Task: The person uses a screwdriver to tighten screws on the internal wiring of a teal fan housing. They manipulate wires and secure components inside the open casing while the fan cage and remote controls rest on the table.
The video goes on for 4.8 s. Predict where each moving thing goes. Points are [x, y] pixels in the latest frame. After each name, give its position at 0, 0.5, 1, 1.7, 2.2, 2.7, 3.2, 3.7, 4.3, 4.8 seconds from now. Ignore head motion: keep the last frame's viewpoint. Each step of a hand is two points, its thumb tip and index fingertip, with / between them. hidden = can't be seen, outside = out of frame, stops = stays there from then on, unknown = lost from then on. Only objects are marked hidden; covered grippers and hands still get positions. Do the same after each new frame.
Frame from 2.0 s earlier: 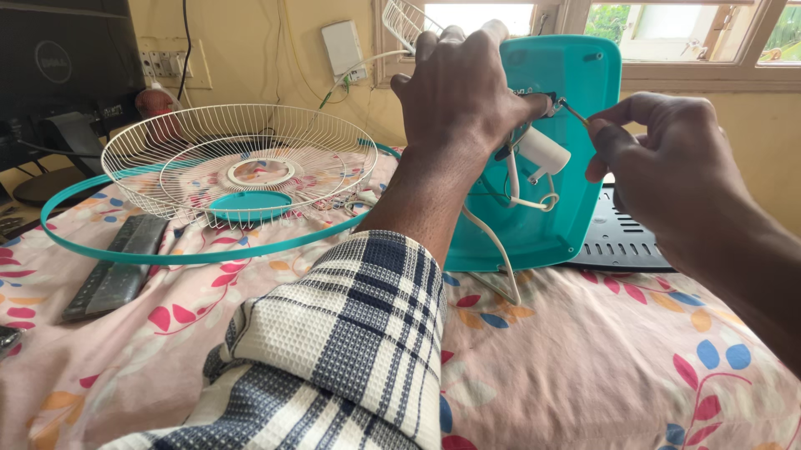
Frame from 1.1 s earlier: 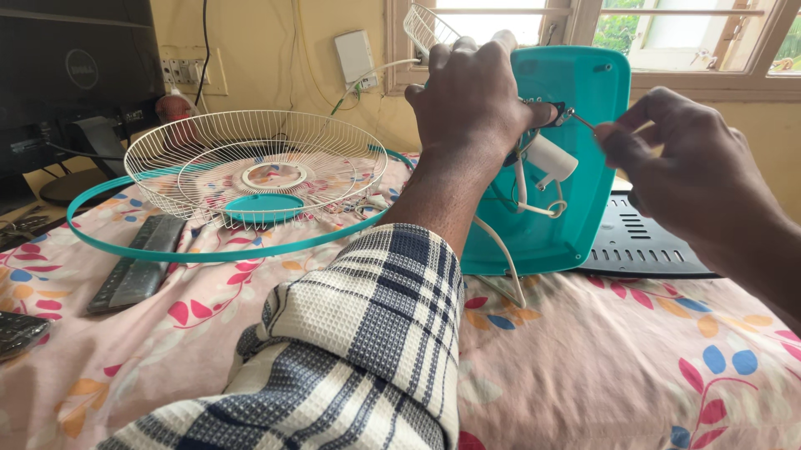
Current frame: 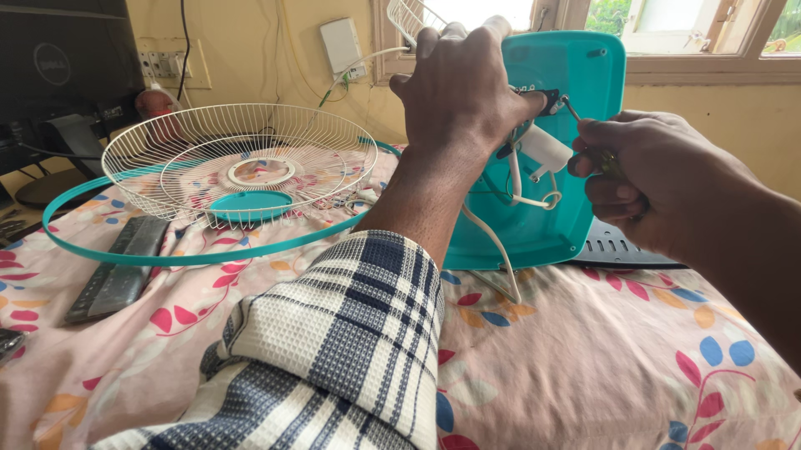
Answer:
yellow-handled screwdriver: [598, 148] [596, 146] [598, 118] [589, 135] [606, 149] [599, 126] [594, 110] [609, 145] [618, 145] [600, 119]
right hand: [585, 120]/[586, 143] [596, 128]/[587, 143] [590, 118]/[604, 124] [585, 116]/[593, 132] [609, 112]/[591, 146] [586, 136]/[607, 131] [597, 115]/[619, 123] [610, 117]/[597, 122] [592, 122]/[594, 133] [593, 118]/[609, 126]

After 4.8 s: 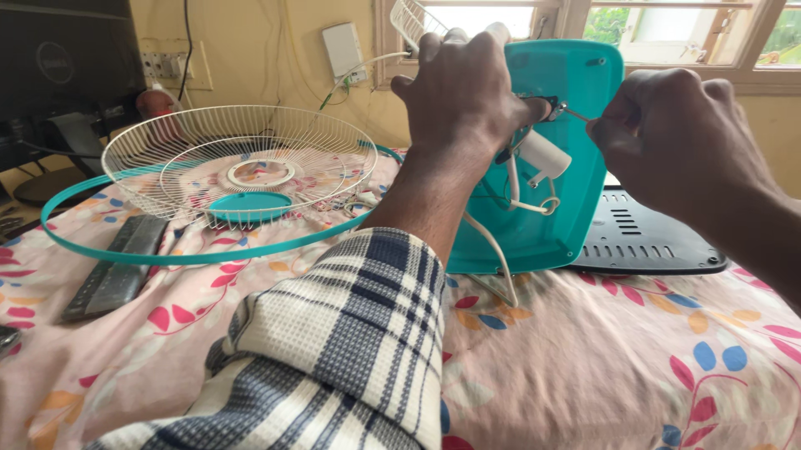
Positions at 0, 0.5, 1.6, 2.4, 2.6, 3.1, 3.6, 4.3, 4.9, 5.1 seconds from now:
yellow-handled screwdriver: [599, 125] [602, 151] [595, 123] [599, 158] [599, 156] [611, 152] [598, 131] [594, 148] [609, 152] [611, 152]
left hand: [548, 111]/[502, 48] [554, 106]/[503, 55] [534, 102]/[499, 45] [536, 98]/[506, 44] [534, 99]/[503, 42] [534, 102]/[502, 43] [535, 98]/[503, 51] [525, 98]/[502, 45] [518, 100]/[504, 50] [512, 99]/[504, 51]
right hand: [592, 124]/[608, 133] [589, 124]/[597, 149] [596, 130]/[616, 129] [579, 118]/[590, 141] [592, 130]/[598, 140] [614, 124]/[600, 151] [613, 135]/[602, 141] [601, 116]/[581, 151] [620, 130]/[600, 145] [608, 135]/[600, 156]

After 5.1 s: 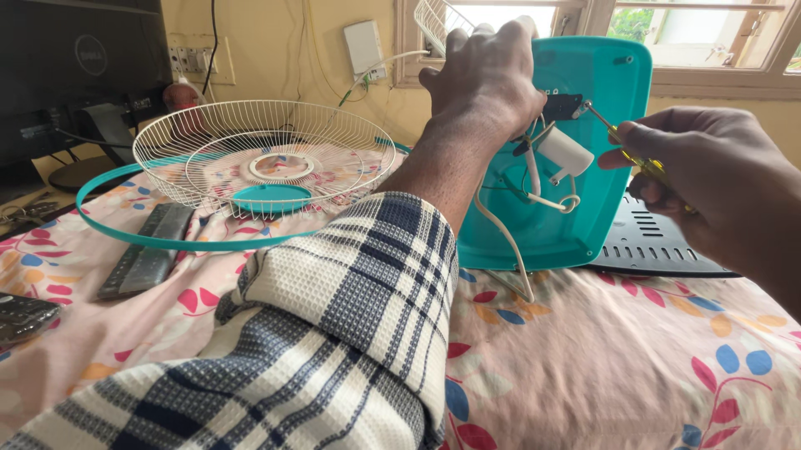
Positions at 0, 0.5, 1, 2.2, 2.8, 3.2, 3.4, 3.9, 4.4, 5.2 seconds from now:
yellow-handled screwdriver: [633, 150] [631, 127] [622, 143] [626, 133] [630, 130] [617, 135] [620, 142] [631, 152] [636, 134] [620, 149]
left hand: [533, 97]/[526, 49] [537, 100]/[527, 44] [542, 97]/[527, 45] [569, 103]/[520, 39] [569, 105]/[522, 41] [565, 104]/[523, 50] [565, 103]/[523, 48] [567, 107]/[526, 43] [558, 109]/[526, 49] [557, 106]/[524, 54]
right hand: [630, 133]/[622, 154] [630, 122]/[616, 118] [624, 124]/[619, 146] [622, 140]/[622, 130] [629, 141]/[630, 127] [611, 131]/[616, 142] [616, 128]/[618, 141] [622, 133]/[614, 150] [620, 137]/[616, 128] [617, 123]/[583, 148]

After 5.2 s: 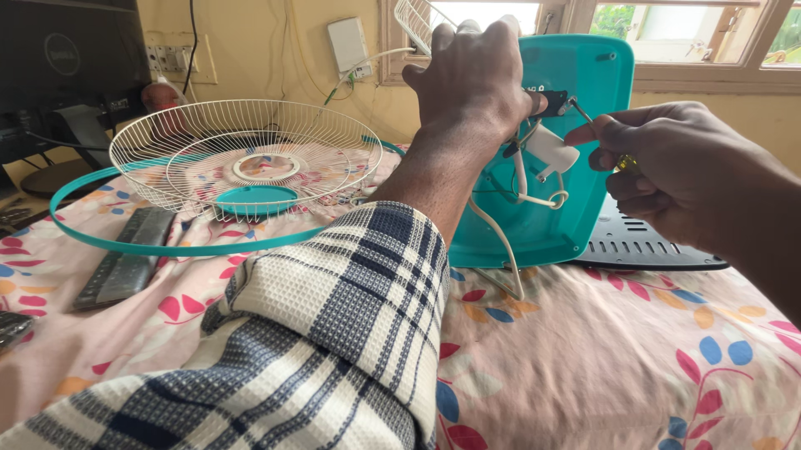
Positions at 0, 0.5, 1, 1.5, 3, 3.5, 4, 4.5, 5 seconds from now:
yellow-handled screwdriver: [609, 145] [603, 142] [611, 178] [611, 244] [564, 277] [568, 279] [569, 281] [585, 281] [581, 285]
small loose screw: hidden hidden hidden hidden hidden [408, 283] [416, 287] [407, 271] [393, 265]
left hand: [546, 102]/[513, 50] [543, 103]/[508, 46] [517, 108]/[514, 39] [509, 88]/[468, 35] [393, 279]/[397, 250] [384, 275]/[389, 248] [408, 291]/[404, 276] [404, 271]/[400, 268] [394, 273]/[394, 262]
right hand: [606, 119]/[573, 144] [614, 135]/[573, 135] [602, 156]/[563, 176] [591, 234]/[575, 230] [555, 283]/[560, 271] [557, 283]/[565, 271] [557, 287]/[562, 273] [575, 287]/[569, 272] [563, 293]/[563, 278]

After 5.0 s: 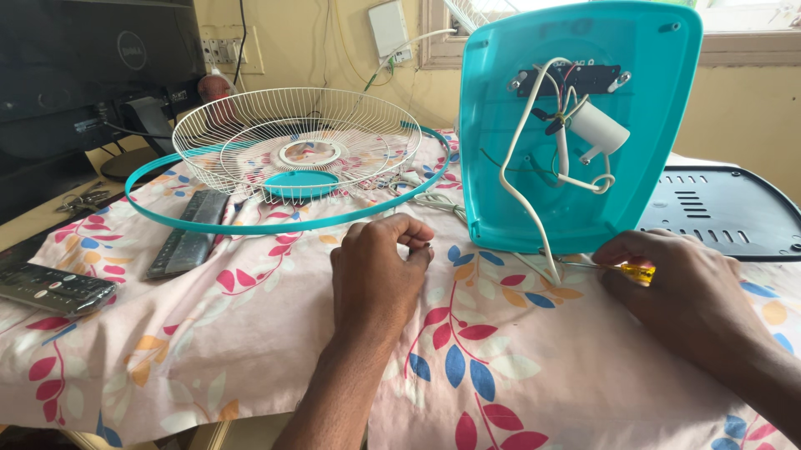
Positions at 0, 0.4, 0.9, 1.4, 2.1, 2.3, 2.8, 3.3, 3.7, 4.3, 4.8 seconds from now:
yellow-handled screwdriver: [622, 269] [613, 268] [638, 275] [650, 224] [669, 219] [695, 181] [596, 132] [577, 131] [580, 130] [574, 114] [560, 132]
teal fan base housing: [571, 131] [571, 131] [571, 131] [574, 132] [578, 131] [588, 126] [581, 131] stops
small loose screw: [427, 245] [429, 250] [432, 256] [434, 262] [434, 262] [434, 262] [434, 262] hidden hidden hidden hidden
left hand: [428, 252]/[428, 242] [431, 254]/[430, 241] [446, 197]/[439, 177] [560, 90]/[454, 18] [559, 86]/[494, 51] [550, 96]/[514, 67] [537, 104]/[505, 76] [533, 104]/[500, 77] [534, 104]/[498, 78] [507, 98]/[502, 74] [511, 92]/[501, 74]
right hand: [602, 277]/[603, 262] [584, 276]/[579, 256] [651, 288]/[641, 263] [673, 250]/[663, 239] [680, 246]/[678, 233] [700, 199]/[710, 174] [604, 141]/[592, 116] [586, 143]/[574, 113] [588, 141]/[579, 114] [582, 123]/[581, 107] [573, 114]/[556, 129]

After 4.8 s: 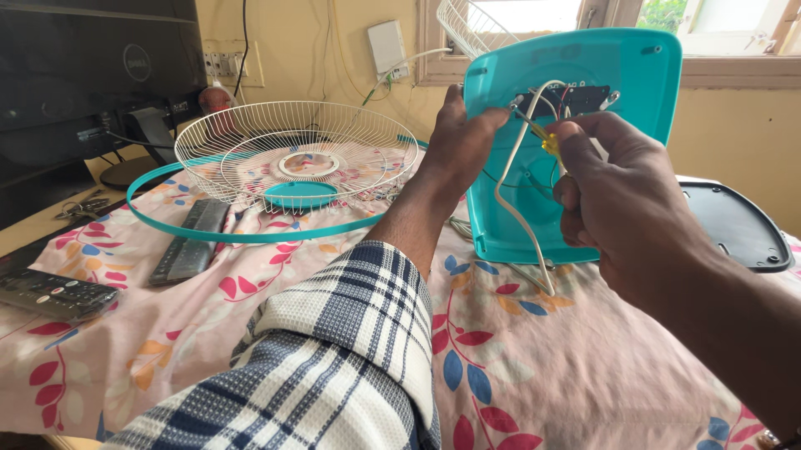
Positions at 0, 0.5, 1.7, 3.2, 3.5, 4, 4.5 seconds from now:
yellow-handled screwdriver: [552, 146] [556, 140] [548, 134] [548, 135] [539, 139] [558, 150] [541, 129]
right hand: [564, 130]/[548, 143] [550, 141]/[535, 113] [546, 140]/[560, 132] [547, 134]/[560, 131] [546, 126]/[548, 133] [543, 120]/[549, 134] [544, 134]/[554, 139]

